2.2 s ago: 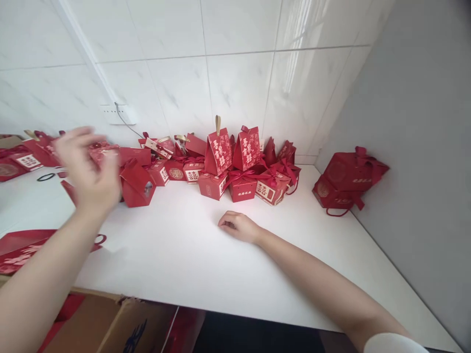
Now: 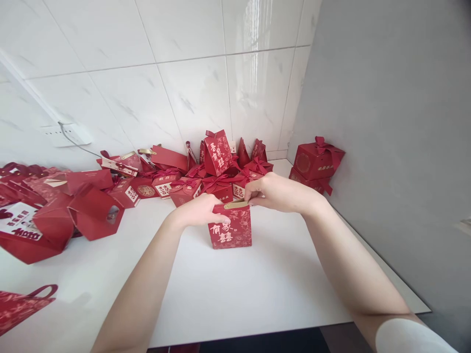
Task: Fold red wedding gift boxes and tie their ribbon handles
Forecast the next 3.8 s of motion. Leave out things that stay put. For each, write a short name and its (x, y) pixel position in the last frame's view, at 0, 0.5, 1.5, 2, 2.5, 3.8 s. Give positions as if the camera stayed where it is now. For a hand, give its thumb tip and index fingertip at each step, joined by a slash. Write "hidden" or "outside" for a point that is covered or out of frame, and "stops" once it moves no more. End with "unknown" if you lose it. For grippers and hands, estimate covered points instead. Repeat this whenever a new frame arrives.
red floral gift box with gold strap: (231, 226) (231, 226) (230, 211) (230, 215) (223, 185) (230, 214)
left hand: (229, 222)/(218, 221) (230, 221)/(217, 220) (221, 211)/(207, 210) (220, 212)/(210, 214) (205, 179)/(204, 180) (228, 221)/(218, 232)
right hand: (255, 200)/(252, 206) (249, 209)/(250, 208) (246, 191)/(246, 197) (249, 195)/(245, 197) (237, 183)/(230, 176) (235, 207)/(241, 210)

